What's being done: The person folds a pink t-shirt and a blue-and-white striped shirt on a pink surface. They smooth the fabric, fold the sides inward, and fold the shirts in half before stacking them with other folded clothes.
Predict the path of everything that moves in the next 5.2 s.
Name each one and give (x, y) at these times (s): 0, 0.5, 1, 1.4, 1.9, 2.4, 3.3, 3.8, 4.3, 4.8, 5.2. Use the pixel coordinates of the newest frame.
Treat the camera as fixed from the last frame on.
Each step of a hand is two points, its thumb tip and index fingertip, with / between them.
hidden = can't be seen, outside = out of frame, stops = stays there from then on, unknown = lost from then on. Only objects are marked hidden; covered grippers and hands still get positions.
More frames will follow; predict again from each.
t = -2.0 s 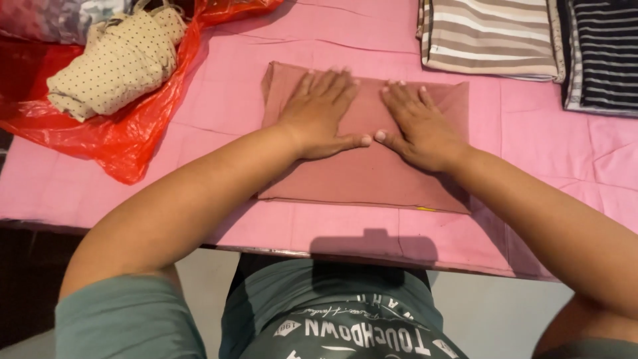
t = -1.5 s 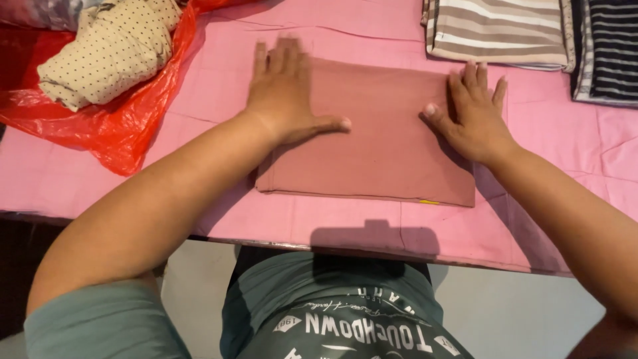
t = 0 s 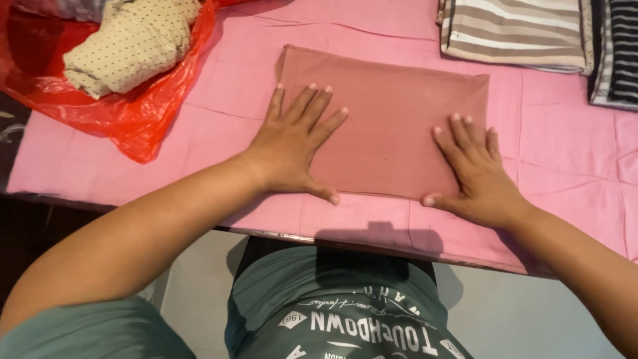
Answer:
pink printed t-shirt: (379, 127) (379, 125) (379, 121) (426, 40) (374, 105) (374, 109) (382, 112) (378, 112) (373, 108) (377, 106) (374, 101)
left hand: (340, 197)/(346, 106) (306, 99)/(278, 81) (308, 65)/(295, 61) outside (257, 121)/(275, 121) (283, 134)/(278, 125) (363, 70)/(344, 37) (332, 53)/(320, 16) (329, 53)/(319, 16) (330, 52)/(321, 15) (316, 58)/(300, 19)
right hand: (427, 198)/(438, 126) (462, 112)/(486, 107) (475, 88)/(491, 96) (561, 28)/(591, 21) (471, 174)/(463, 172) (431, 156)/(429, 123) (411, 118)/(410, 82) (342, 87)/(348, 44) (411, 100)/(420, 58) (407, 124)/(411, 85) (385, 156)/(379, 111)

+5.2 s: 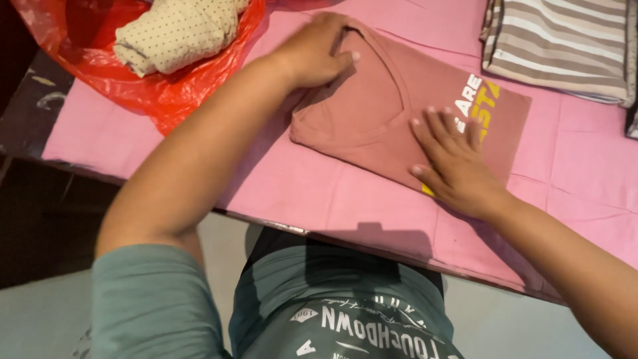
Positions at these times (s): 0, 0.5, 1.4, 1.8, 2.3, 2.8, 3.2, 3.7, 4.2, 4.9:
left hand: (357, 61)/(345, 21) (300, 134)/(286, 122) (315, 118)/(312, 91) (366, 153)/(374, 107) (427, 111)/(422, 65) (433, 120)/(426, 67) (411, 176)/(421, 82) (368, 163)/(373, 59) (349, 150)/(333, 68) (328, 123)/(295, 120)
right hand: (415, 166)/(414, 120) (388, 187)/(370, 154) (384, 187)/(367, 162) (403, 189)/(398, 143) (429, 121)/(443, 80) (478, 142)/(490, 115) (448, 195)/(474, 134) (489, 173)/(506, 123) (468, 139)/(488, 97) (504, 99)/(521, 104)

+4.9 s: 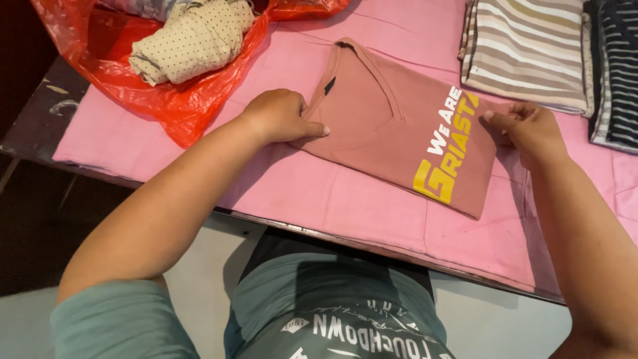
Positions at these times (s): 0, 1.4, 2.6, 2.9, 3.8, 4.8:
pink printed t-shirt: (404, 130) (403, 156) outside outside outside outside
left hand: (325, 133)/(295, 130) (333, 155)/(319, 112) outside outside (602, 56)/(633, 14) outside
right hand: (483, 114)/(498, 118) (424, 120)/(425, 119) outside outside outside outside

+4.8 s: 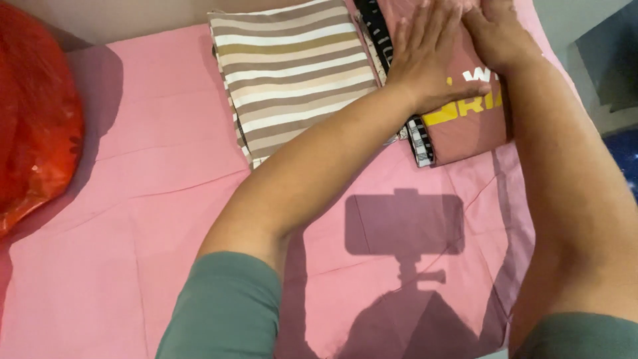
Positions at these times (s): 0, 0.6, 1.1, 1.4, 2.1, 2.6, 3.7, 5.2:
pink printed t-shirt: (459, 72) (458, 67) (461, 70) (481, 81) (408, 163) stops
left hand: (491, 82)/outside (450, 65)/(421, 9) (472, 159)/(464, 65) (451, 184)/(439, 103) (271, 249)/(275, 229) (141, 232)/(130, 219) outside outside
right hand: (464, 3)/outside (496, 28)/(501, 21) (503, 71)/(517, 48) (472, 113)/(515, 71) (317, 238)/(306, 206) (162, 219)/(158, 201) (158, 236)/(146, 223) (144, 226)/(132, 219)

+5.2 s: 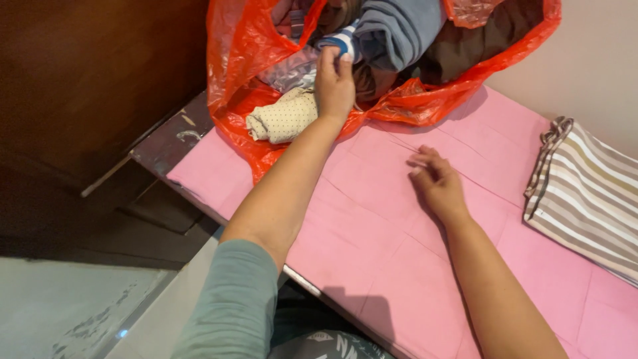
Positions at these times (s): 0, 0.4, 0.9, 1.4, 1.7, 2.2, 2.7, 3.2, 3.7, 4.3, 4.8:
blue-and-white striped garment: (341, 43) (343, 45) (338, 57) (347, 46) (344, 48) (344, 38) (477, 175) (455, 223) (457, 223) (436, 216) (425, 210)
left hand: (345, 55)/(344, 55) (336, 61)/(335, 59) (360, 70)/(316, 44) (349, 58)/(336, 50) (338, 46)/(329, 46) (320, 15)/outside (476, 136)/(466, 106) (454, 214)/(463, 178) (460, 230)/(476, 189) (428, 183)/(435, 159) (408, 174)/(415, 132)
right hand: (416, 166)/(416, 157) (378, 87)/(394, 50) (372, 69)/(371, 41) (390, 68)/(375, 34) (380, 62)/(372, 43) (369, 113)/(399, 37) (456, 180)/(467, 163) (466, 213)/(475, 205) (483, 218)/(485, 206) (486, 221)/(484, 208) (475, 224)/(475, 212)

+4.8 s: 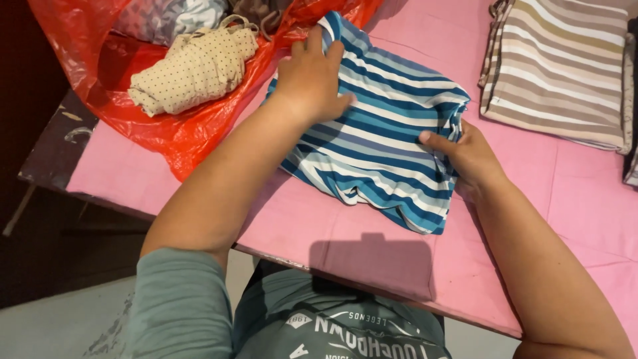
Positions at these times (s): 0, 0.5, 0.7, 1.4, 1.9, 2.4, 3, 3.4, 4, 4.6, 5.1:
blue-and-white striped garment: (374, 135) (400, 139) (454, 165) (442, 189) (435, 189) (432, 192) (428, 187) (430, 187) (438, 187) (428, 188) (425, 191)
left hand: (342, 99)/(337, 47) (330, 95)/(343, 53) (357, 114)/(380, 64) (356, 152)/(349, 98) (345, 131)/(332, 97) (342, 145)/(357, 120) (345, 115)/(343, 97) (327, 109)/(333, 93) (342, 101)/(341, 88) (339, 102)/(330, 88) (341, 117)/(334, 98)
right hand: (421, 135)/(423, 121) (485, 129)/(481, 116) (572, 166)/(556, 141) (557, 163)/(571, 145) (542, 167)/(561, 140) (542, 152)/(554, 139) (536, 151)/(551, 146) (528, 169)/(549, 164) (590, 183)/(609, 165) (554, 153)/(572, 152) (537, 159)/(560, 162)

